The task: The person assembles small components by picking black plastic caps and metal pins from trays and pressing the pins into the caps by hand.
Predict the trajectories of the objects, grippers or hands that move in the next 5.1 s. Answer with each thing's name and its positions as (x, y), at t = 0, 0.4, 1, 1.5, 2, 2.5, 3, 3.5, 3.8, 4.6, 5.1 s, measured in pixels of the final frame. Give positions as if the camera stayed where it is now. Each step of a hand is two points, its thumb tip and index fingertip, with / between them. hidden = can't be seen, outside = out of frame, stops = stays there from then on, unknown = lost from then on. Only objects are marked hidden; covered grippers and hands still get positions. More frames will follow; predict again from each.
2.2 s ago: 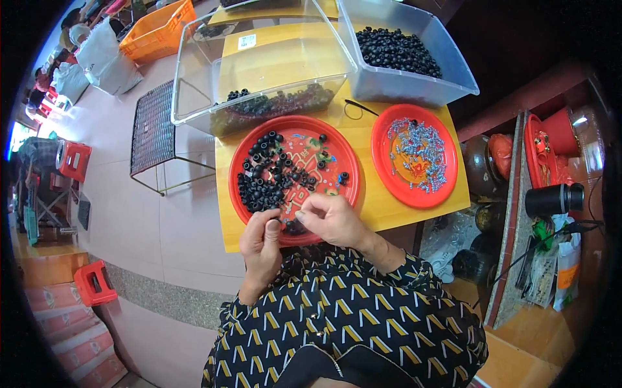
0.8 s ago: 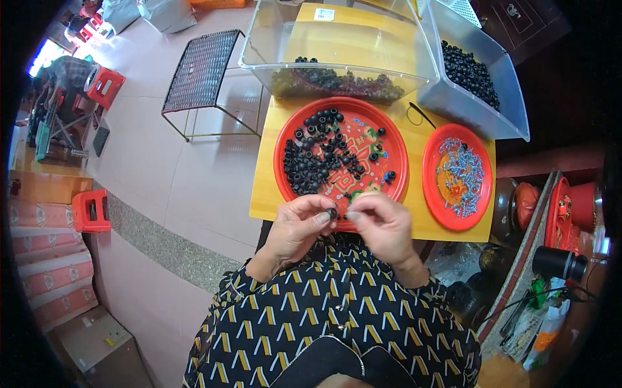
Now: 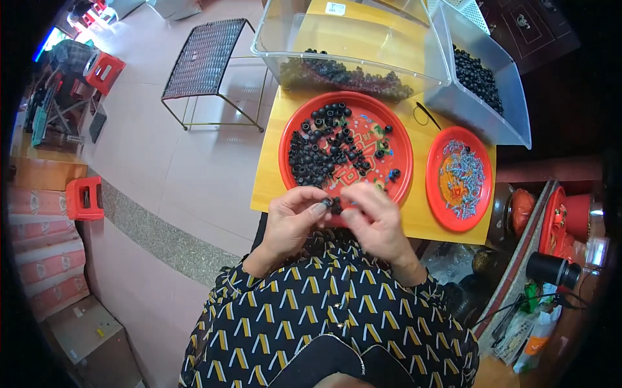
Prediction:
black plastic cap: (327, 203) (312, 202) (324, 206) (335, 209) (335, 213) (339, 217) (344, 223) (467, 124) hidden hidden hidden
left hand: (322, 206)/(325, 195) (305, 202)/(309, 191) (319, 207)/(322, 196) (330, 216)/(333, 205) (332, 221)/(337, 207) (337, 224)/(340, 211) (345, 227)/(349, 217) (321, 212)/(321, 198) (324, 211)/(327, 199) (330, 198)/(336, 192) (318, 190)/(325, 188)
right hand: (348, 207)/(350, 194) (356, 195)/(356, 188) (357, 197)/(353, 194) (349, 212)/(347, 200) (346, 214)/(345, 208) (355, 217)/(334, 211) (353, 220)/(342, 218) (479, 129)/(458, 120) (463, 134)/(451, 127) (450, 186)/(452, 179) (441, 175)/(443, 172)

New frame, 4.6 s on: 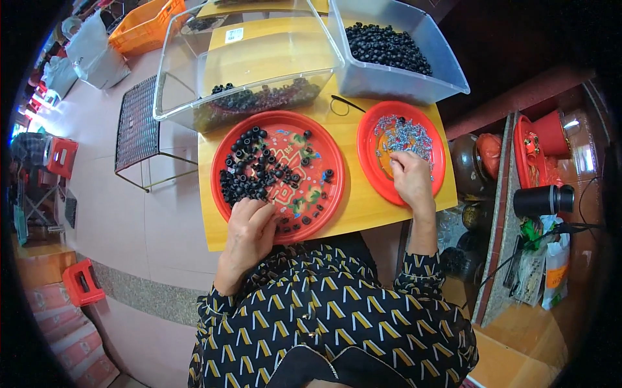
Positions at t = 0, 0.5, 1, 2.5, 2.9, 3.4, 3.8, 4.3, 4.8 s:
black plastic cap: hidden (263, 222) hidden (264, 220) (260, 231) (273, 239) (279, 248) (251, 238) (248, 231)
left hand: (273, 219)/(274, 212) (254, 217)/(261, 213) (288, 213)/(291, 206) (263, 222)/(267, 208) (256, 237)/(259, 224) (280, 246)/(272, 234) (287, 260)/(280, 244) (253, 244)/(252, 233) (246, 236)/(244, 222)
right hand: (395, 163)/(395, 155) (381, 156)/(383, 152) (297, 211)/(291, 204) (298, 208)/(296, 204) (290, 218)/(288, 214) (284, 240)/(283, 236) (281, 247)/(289, 246) (275, 204)/(274, 201) (275, 205)/(275, 203)

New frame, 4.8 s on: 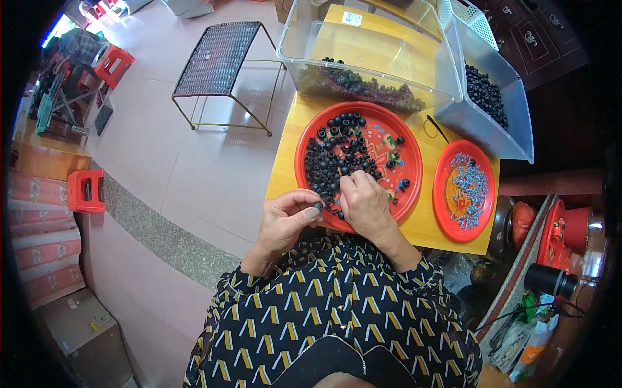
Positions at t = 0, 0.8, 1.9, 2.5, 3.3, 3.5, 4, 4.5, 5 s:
black plastic cap: (318, 207) (346, 211) (352, 229) hidden hidden hidden hidden hidden hidden
black plastic cap: hidden hidden hidden hidden hidden (343, 189) (353, 207) stops
left hand: (315, 210)/(317, 197) (341, 212)/(345, 202) (354, 233)/(357, 224) (316, 207)/(315, 198) (335, 194)/(333, 191) (336, 195)/(339, 186) (343, 212)/(351, 201) (347, 210)/(344, 206) (348, 209)/(351, 202)
right hand: (346, 192)/(347, 189) (358, 216)/(358, 208) (355, 229)/(350, 228) (461, 132)/(450, 126) (352, 184)/(353, 178) (365, 194)/(361, 190) (358, 201)/(354, 205) (355, 201)/(353, 211) (358, 196)/(354, 215)

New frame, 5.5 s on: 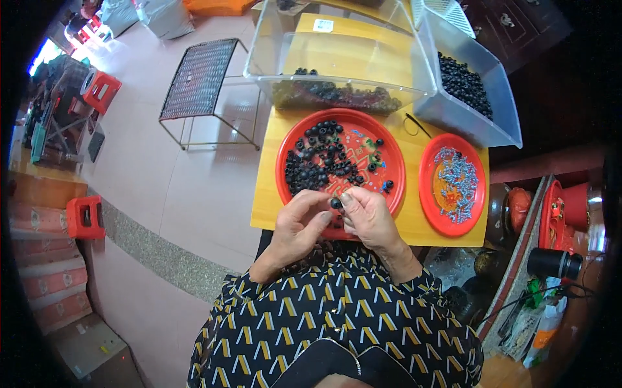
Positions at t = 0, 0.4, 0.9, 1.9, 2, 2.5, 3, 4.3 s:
black plastic cap: hidden hidden hidden (323, 209) (325, 210) (315, 208) (323, 208) (306, 210)
left hand: (327, 214)/(330, 200) (299, 202)/(298, 193) (325, 184)/(320, 178) (317, 211)/(320, 199) (316, 212)/(320, 201) (312, 200)/(316, 201) (315, 205)/(321, 199) (304, 215)/(306, 201)
right hand: (343, 196)/(342, 209) (478, 99)/(467, 98) (379, 180)/(368, 185) (326, 221)/(329, 208) (327, 217)/(331, 205) (334, 212)/(335, 204) (332, 211)/(331, 206) (343, 198)/(342, 193)

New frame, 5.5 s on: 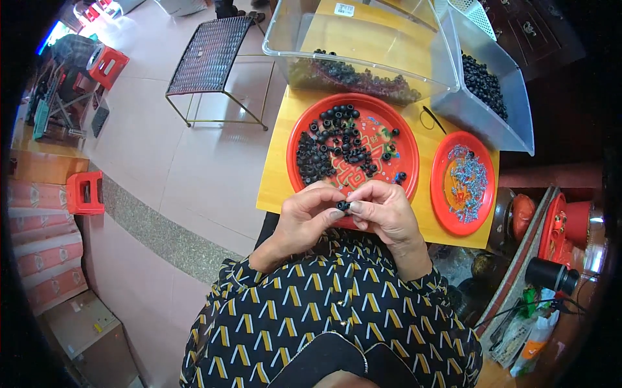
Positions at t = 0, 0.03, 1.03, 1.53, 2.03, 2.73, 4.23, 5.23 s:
black plastic cap: (343, 206) (343, 206) (357, 199) hidden hidden hidden hidden hidden
left hand: (340, 214)/(343, 201) (340, 214)/(343, 202) (343, 220)/(345, 203) (325, 214)/(327, 205) (344, 215)/(338, 207) (343, 212)/(346, 197) (319, 204)/(324, 192) (310, 190)/(306, 160)
right hand: (354, 204)/(353, 200) (354, 204)/(353, 200) (369, 199)/(359, 196) (490, 144)/(482, 134) (441, 181)/(434, 176) (350, 213)/(346, 213) (510, 123)/(501, 115) (457, 200)/(460, 196)

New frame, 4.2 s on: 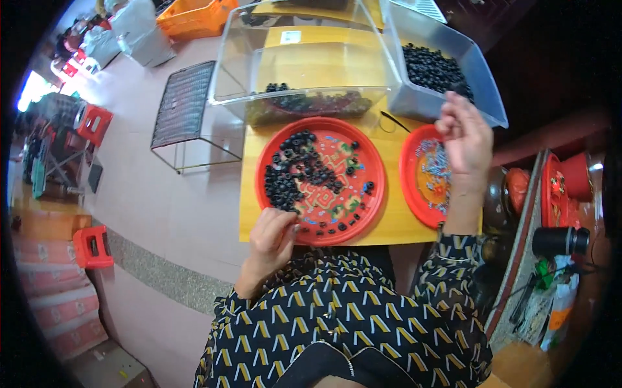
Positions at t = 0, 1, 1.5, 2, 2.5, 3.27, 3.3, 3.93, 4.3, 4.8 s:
small metal pins: hidden (435, 187) (415, 191) (389, 197) (355, 203) (337, 198) (337, 198) (343, 204) (347, 206) (352, 209)
left hand: (293, 227)/(294, 215) (286, 215)/(275, 189) (290, 207)/(282, 188) (340, 211)/(348, 195) (352, 206)/(352, 195) (333, 199)/(334, 197) (333, 200)/(334, 198) (341, 209)/(341, 209) (344, 211)/(341, 211) (347, 212)/(345, 211)
right hand: (462, 103)/(451, 98) (437, 194)/(440, 189) (430, 186)/(432, 177) (435, 183)/(434, 179) (358, 200)/(357, 195) (347, 199)/(350, 198) (348, 198)/(351, 197) (348, 202)/(351, 206) (350, 204)/(351, 215) (354, 204)/(355, 215)

